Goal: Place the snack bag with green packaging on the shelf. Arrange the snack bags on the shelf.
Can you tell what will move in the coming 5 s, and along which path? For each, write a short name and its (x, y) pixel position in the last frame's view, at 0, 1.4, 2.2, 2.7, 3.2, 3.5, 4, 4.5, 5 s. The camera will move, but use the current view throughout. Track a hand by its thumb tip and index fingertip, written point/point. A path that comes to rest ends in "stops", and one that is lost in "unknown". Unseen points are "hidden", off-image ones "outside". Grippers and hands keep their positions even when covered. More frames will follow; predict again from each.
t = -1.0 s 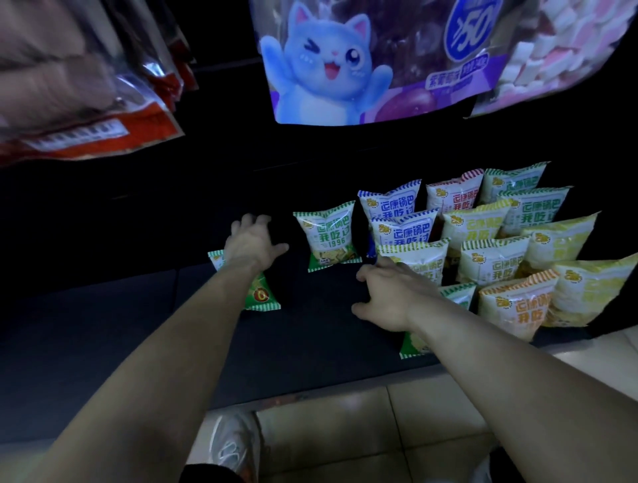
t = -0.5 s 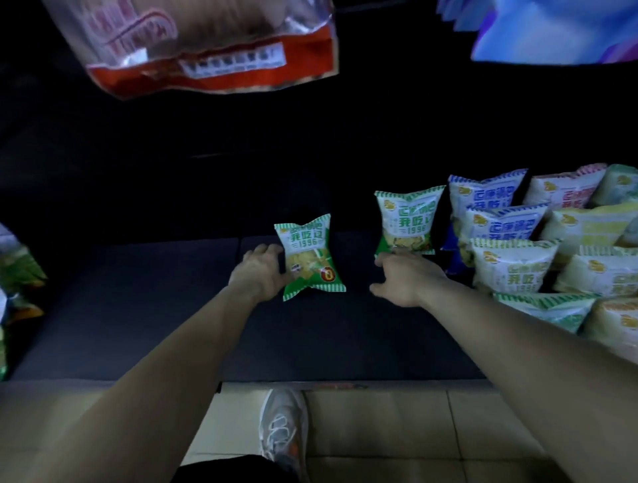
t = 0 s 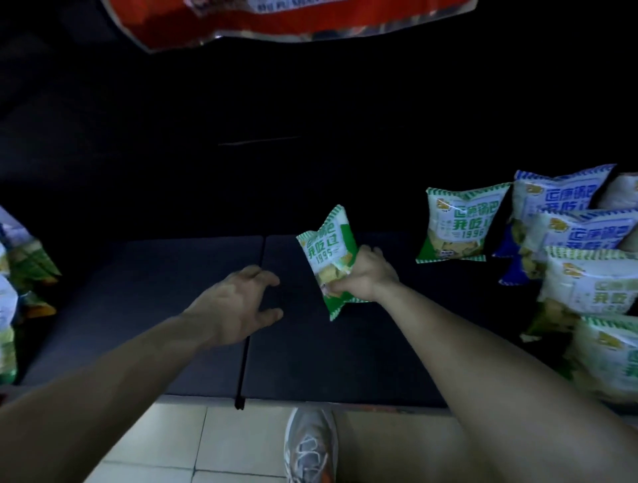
green and white snack bag: (332, 261) (495, 263) (482, 259) stops
green and white snack bag: (606, 357) (606, 357) (637, 366) outside stops
left hand: (282, 307)/(278, 274) (494, 264)/(483, 217) outside outside outside outside outside outside outside
right hand: (323, 292)/(353, 260) outside/(636, 263) outside outside outside outside outside outside outside

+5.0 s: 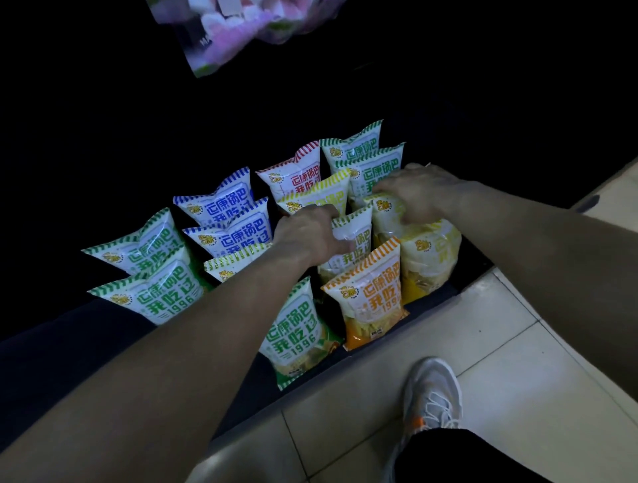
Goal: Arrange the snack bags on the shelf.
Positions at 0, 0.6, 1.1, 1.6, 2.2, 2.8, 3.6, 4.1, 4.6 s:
green and white snack bag: (158, 293) (158, 293) (158, 293) (158, 293) (158, 293) (158, 293) (174, 296) (190, 287) (193, 286)
left hand: (356, 244)/(334, 208) (349, 238)/(332, 204) (353, 234)/(329, 205) (258, 242)/(246, 216) (272, 274)/(256, 243) (252, 252)/(234, 222) (173, 306)/(148, 254) (188, 293)/(164, 244) (192, 292)/(165, 241)
right hand: (401, 218)/(372, 185) (402, 208)/(375, 189) (402, 212)/(375, 186) (326, 217)/(316, 178) (334, 252)/(314, 213) (305, 247)/(305, 205) (228, 234)/(217, 206) (254, 225)/(223, 211) (240, 232)/(225, 211)

